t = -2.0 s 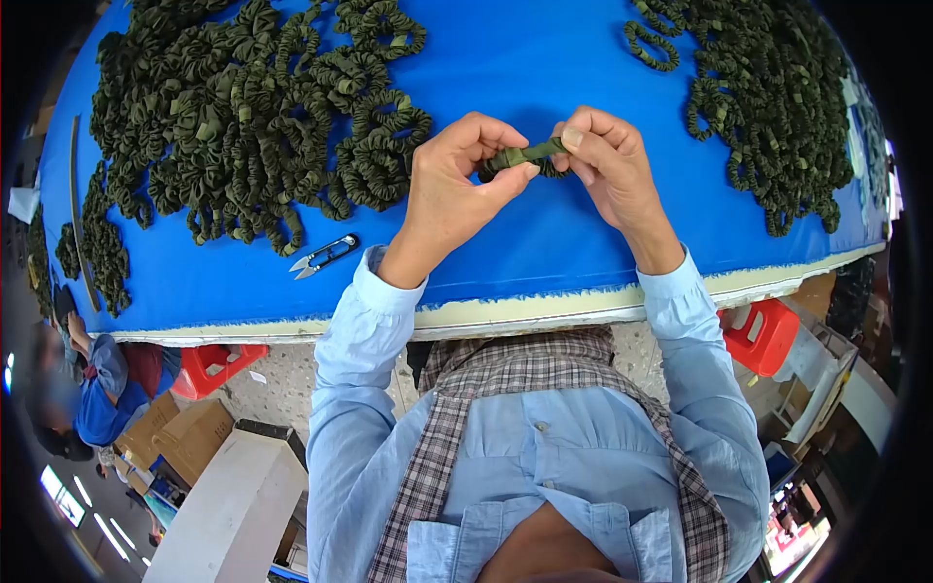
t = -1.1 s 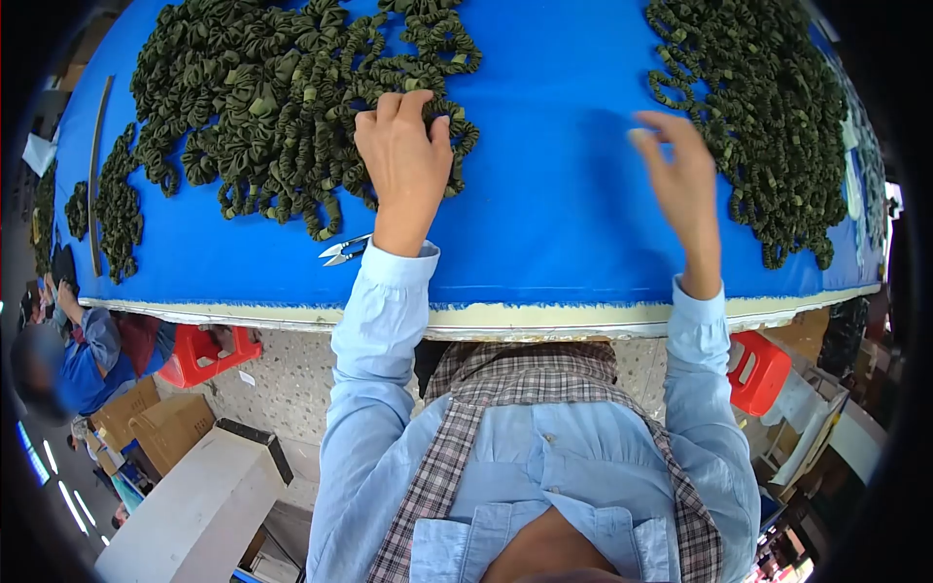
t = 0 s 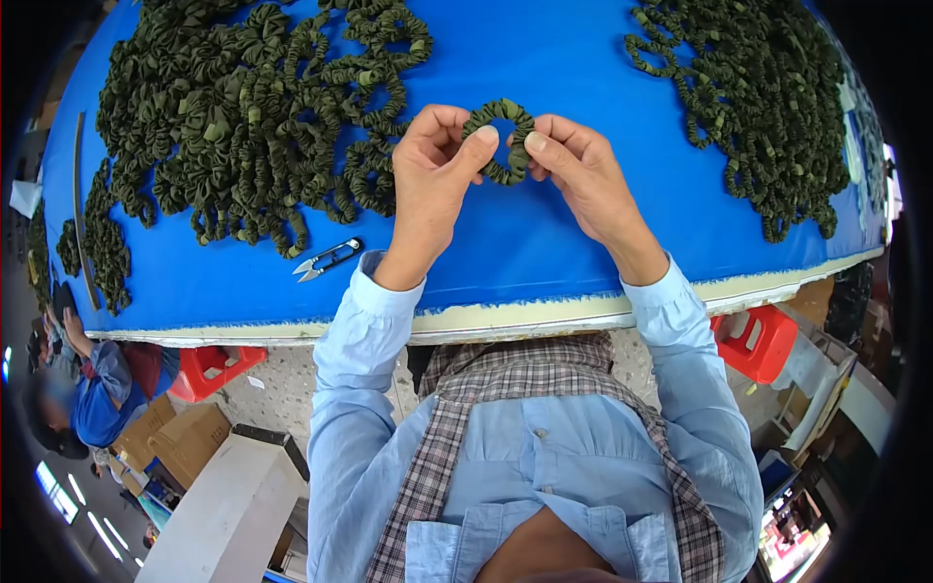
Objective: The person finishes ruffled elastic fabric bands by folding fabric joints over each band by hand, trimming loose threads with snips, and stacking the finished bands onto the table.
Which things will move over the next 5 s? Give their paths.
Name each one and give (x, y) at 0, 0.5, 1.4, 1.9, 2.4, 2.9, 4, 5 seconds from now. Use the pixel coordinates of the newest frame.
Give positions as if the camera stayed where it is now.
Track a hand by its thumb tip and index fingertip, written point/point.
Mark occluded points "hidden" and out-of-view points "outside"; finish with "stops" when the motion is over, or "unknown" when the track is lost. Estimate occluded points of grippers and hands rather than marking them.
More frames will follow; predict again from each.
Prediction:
green ruffled fabric band: (500, 141) (509, 165) (521, 164) (527, 165) (512, 159) (501, 158) (527, 164) (504, 164)
left hand: (492, 136)/(480, 128) (492, 141)/(493, 123) (481, 146)/(486, 129) (484, 152)/(492, 129) (463, 146)/(465, 115) (459, 143)/(468, 118) (495, 152)/(493, 129) (464, 139)/(464, 123)
right hand: (529, 140)/(522, 149) (525, 139)/(514, 135) (568, 121)/(560, 97) (517, 158)/(519, 142) (523, 164)/(519, 143) (518, 163)/(515, 143) (510, 170)/(505, 147) (527, 168)/(515, 121)

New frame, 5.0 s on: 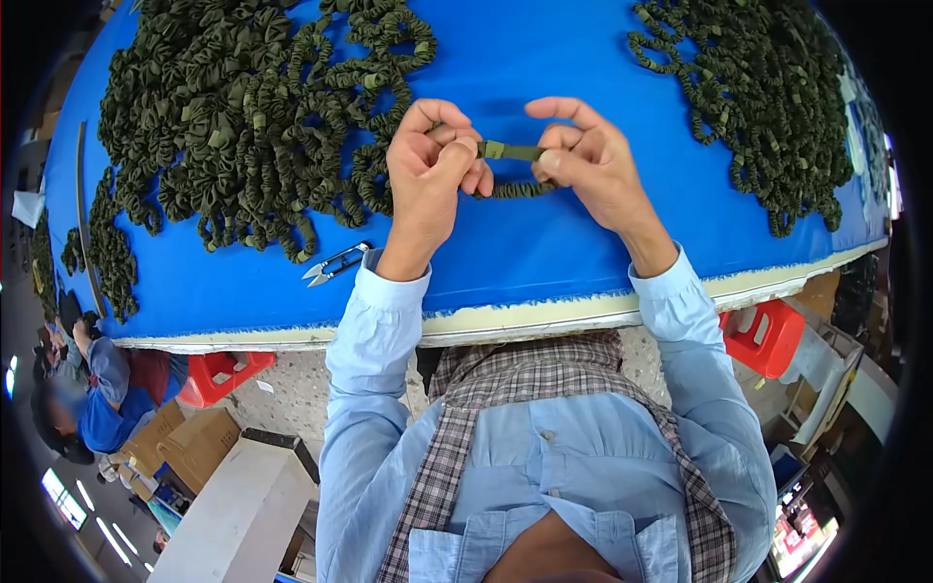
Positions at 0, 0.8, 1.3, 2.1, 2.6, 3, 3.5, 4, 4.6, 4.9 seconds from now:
green ruffled fabric band: (513, 165) (523, 166) (516, 165) (532, 171) (529, 168) (519, 161) (515, 150) (490, 157) (498, 161) (509, 162)
left hand: (473, 141)/(472, 125) (478, 151)/(478, 120) (492, 151)/(499, 120) (492, 163)/(493, 135) (485, 164)/(485, 137) (476, 152)/(479, 132) (491, 148)/(501, 138) (510, 147)/(501, 140) stops
right hand: (536, 168)/(522, 122) (540, 168)/(530, 147) (528, 161)/(519, 121) (516, 179)/(510, 159) (525, 176)/(522, 157) (516, 172)/(514, 157) (523, 148)/(515, 139) (522, 143)/(516, 135) (522, 145)/(515, 135) (518, 142)/(509, 131)

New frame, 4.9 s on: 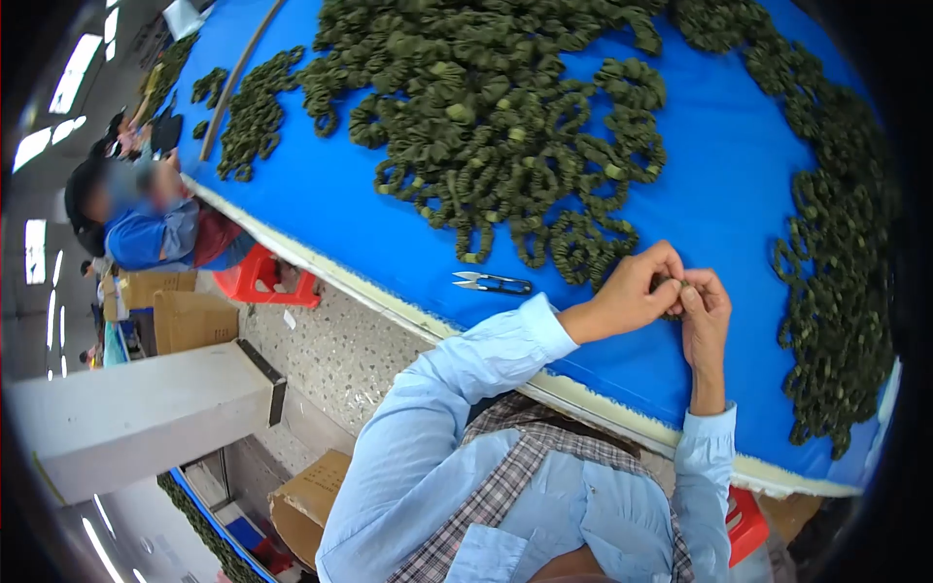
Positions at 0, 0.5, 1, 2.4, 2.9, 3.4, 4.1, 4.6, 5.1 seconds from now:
green ruffled fabric band: (671, 296) (677, 296) (679, 301) (683, 305) (687, 300) (680, 303) stops
left hand: (676, 291)/(679, 283) (671, 283)/(677, 274) (681, 289)/(682, 278) (680, 281)/(683, 281) (683, 288)/(687, 281) (677, 281)/(682, 276) (682, 285)/(679, 260) (677, 285)/(676, 263) (672, 281)/(674, 267)
right hand: (684, 286)/(680, 273) (687, 295)/(690, 275) (689, 296)/(690, 286) (690, 296)/(691, 294) (696, 294)/(699, 286) (689, 295)/(691, 285) (675, 301)/(683, 282) (675, 303)/(681, 292) (673, 304)/(679, 293)

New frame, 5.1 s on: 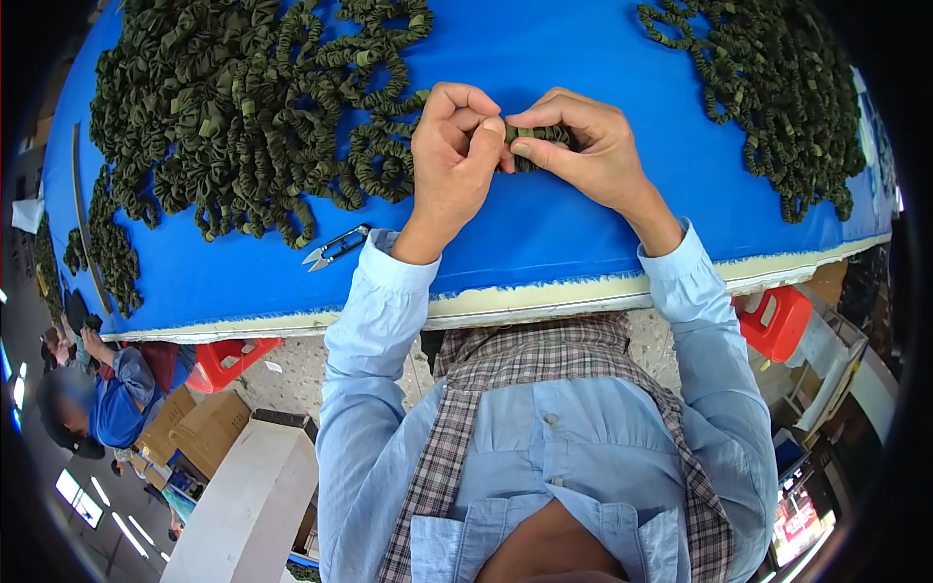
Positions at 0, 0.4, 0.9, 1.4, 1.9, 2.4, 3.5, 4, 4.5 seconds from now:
green ruffled fabric band: (538, 144) (530, 141) (518, 123) (551, 114) hidden hidden hidden hidden hidden
green ruffled fabric band: (356, 55) (356, 55) (356, 55) (356, 55) (357, 56) (534, 75) (535, 142) (531, 148) (531, 149)
left hand: (500, 123)/(489, 106) (491, 121)/(483, 102) (494, 109)/(490, 83) (519, 126)/(521, 105) (511, 129)/(513, 106) (447, 97)/(460, 74) (510, 118)/(507, 96) (473, 146)/(475, 114) (477, 146)/(481, 118)
right hand: (519, 149)/(515, 132) (518, 142)/(511, 121) (528, 128)/(526, 116) (575, 128)/(575, 130) (379, 51)/(366, 38) (566, 55)/(551, 52) (562, 120)/(550, 77) (584, 128)/(562, 86) (537, 151)/(533, 130)

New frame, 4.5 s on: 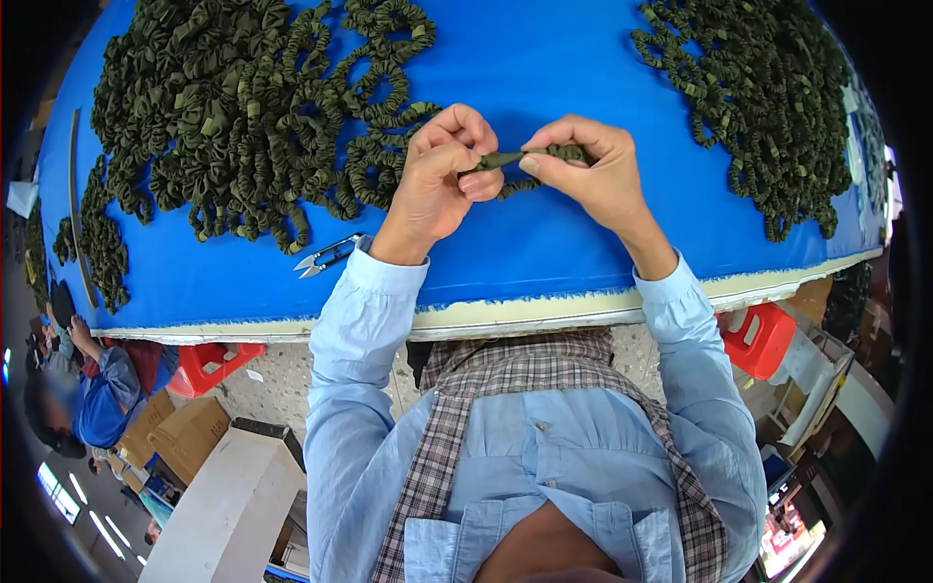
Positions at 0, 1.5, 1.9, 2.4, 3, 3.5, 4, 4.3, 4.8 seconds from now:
green ruffled fabric band: (525, 168) (530, 164) (543, 162) (542, 161) (525, 166) stops
left hand: (474, 162)/(480, 135) (511, 142)/(502, 132) (504, 139)/(494, 129) (515, 146)/(507, 135) (499, 133)/(503, 151) (495, 126)/(498, 149) (501, 132)/(502, 155) (492, 126)/(495, 155) (495, 128)/(493, 158)
right hand: (531, 169)/(528, 149) (548, 151)/(542, 111) (518, 171)/(516, 144) (533, 160)/(532, 132) (534, 158)/(532, 131) (529, 161)/(527, 140) (515, 164)/(509, 137) (517, 164)/(510, 135) (518, 160)/(512, 147)

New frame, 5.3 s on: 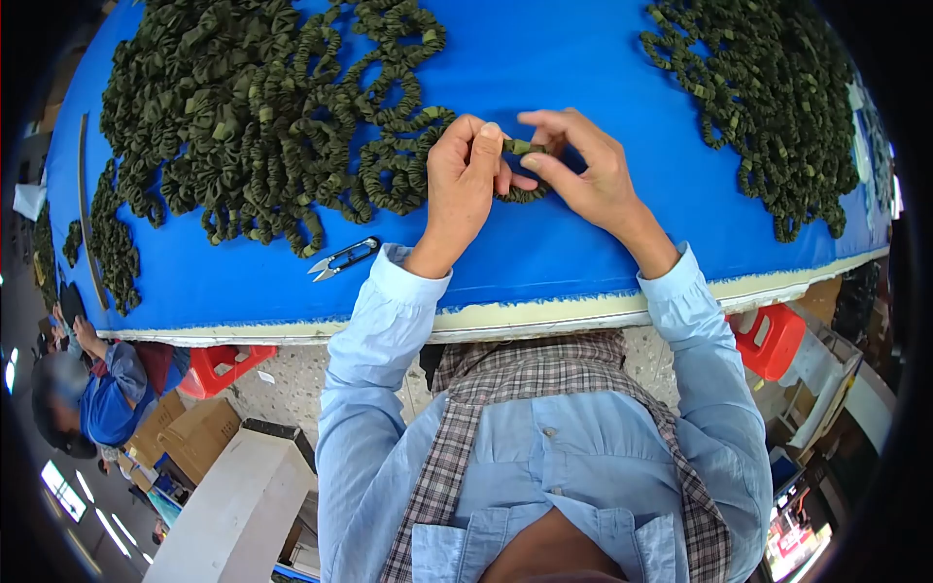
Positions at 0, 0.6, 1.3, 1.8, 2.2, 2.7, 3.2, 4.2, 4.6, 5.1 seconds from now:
green ruffled fabric band: (389, 95) (368, 103) (536, 149) (556, 138) (553, 137) (536, 132) (554, 143) (546, 162) (564, 169) (560, 175)
left hand: (493, 128)/(508, 148) (351, 108)/(347, 91) (513, 144)/(504, 107) (530, 151)/(531, 105) (527, 153)/(532, 105) (506, 138)/(507, 100) (527, 141)/(527, 110) (513, 127)/(522, 134) (509, 139)/(524, 144) (532, 157)/(542, 142)
right hand: (531, 152)/(526, 134) (608, 99)/(613, 76) (564, 139)/(557, 111) (590, 117)/(588, 98) (601, 116)/(598, 98) (567, 138)/(566, 104) (559, 158)/(560, 140) (564, 145)/(560, 154) (619, 120)/(615, 144) (596, 146)/(593, 168)

